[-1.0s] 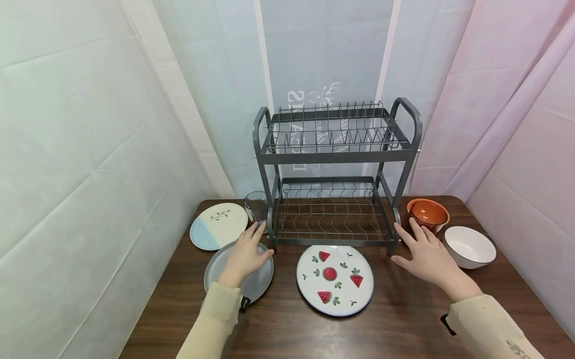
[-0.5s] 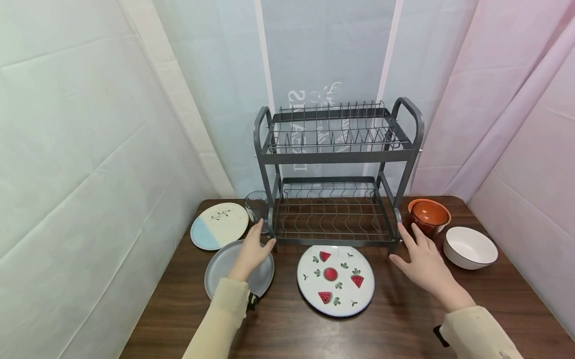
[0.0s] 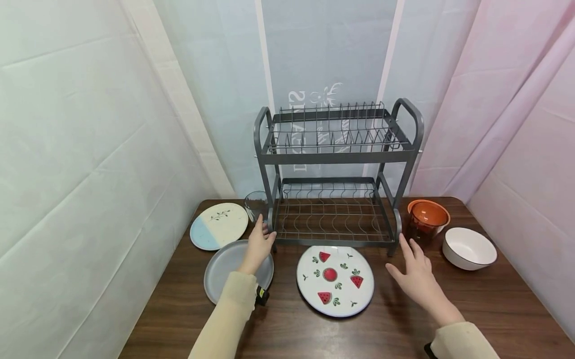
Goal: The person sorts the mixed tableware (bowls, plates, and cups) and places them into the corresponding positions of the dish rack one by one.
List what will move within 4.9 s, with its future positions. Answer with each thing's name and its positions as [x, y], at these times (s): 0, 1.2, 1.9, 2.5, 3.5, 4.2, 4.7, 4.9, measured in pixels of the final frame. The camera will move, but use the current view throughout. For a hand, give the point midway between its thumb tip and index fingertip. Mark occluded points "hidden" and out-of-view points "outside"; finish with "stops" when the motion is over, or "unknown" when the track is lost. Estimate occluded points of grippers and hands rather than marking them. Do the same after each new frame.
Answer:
white plate with watermelon pattern: [335, 281] [335, 281] [335, 280] [336, 281] [333, 280] [343, 281] [351, 286] [354, 288]
right hand: [401, 250] [383, 277] [379, 289] [379, 294] [368, 292] [380, 294] [389, 300] [392, 302]

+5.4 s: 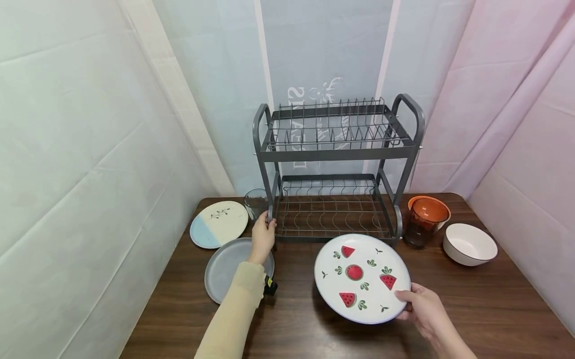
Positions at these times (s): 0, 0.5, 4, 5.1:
white plate with watermelon pattern: [362, 278] [370, 259] hidden [418, 68]
left hand: [274, 216] [274, 211] [275, 182] [275, 181]
right hand: [404, 293] [412, 270] unknown

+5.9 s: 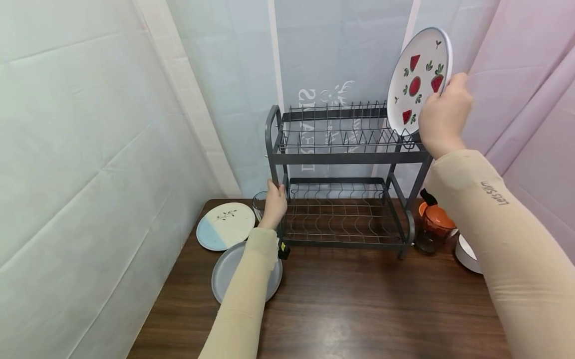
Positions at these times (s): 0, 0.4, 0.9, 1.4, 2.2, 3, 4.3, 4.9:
white plate with watermelon pattern: [419, 83] [413, 87] [410, 89] stops
right hand: [451, 80] [445, 84] [444, 86] [443, 83] [439, 85] [435, 94] [460, 153] [468, 203]

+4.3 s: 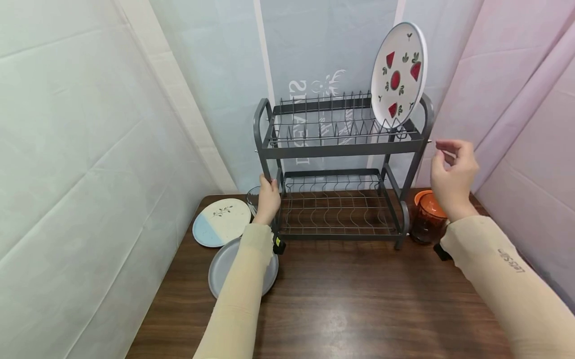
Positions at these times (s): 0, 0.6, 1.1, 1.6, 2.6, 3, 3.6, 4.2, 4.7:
dark smoky glass tumbler: [428, 219] [428, 219] [428, 219] [428, 219] [432, 218] [431, 217] [433, 218] [442, 213] [436, 208]
left hand: [276, 176] [275, 176] [278, 179] [280, 190] [278, 212] stops
right hand: [451, 142] [460, 193] [448, 231] [445, 234] [441, 231] [438, 228] [437, 230] [441, 222] [427, 211]

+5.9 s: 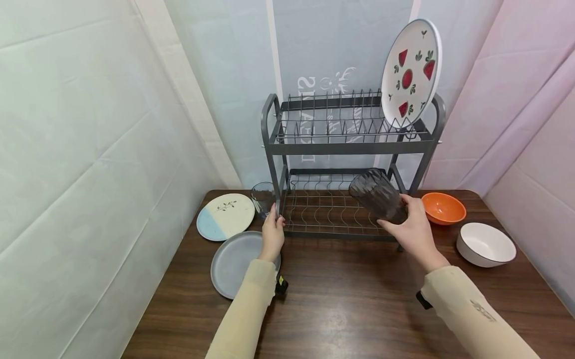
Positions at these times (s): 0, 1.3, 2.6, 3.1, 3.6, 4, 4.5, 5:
dark smoky glass tumbler: [376, 195] [366, 182] stops
right hand: [395, 209] [386, 176] [379, 169] [379, 167] [378, 167] [380, 166] [383, 166] [385, 172]

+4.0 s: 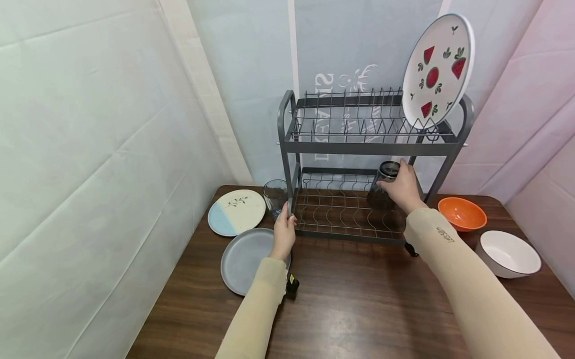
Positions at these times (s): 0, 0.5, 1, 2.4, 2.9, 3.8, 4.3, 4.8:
right hand: [398, 168] [402, 168] [404, 174] [446, 226] [503, 238] [548, 268] [545, 276] [541, 280]

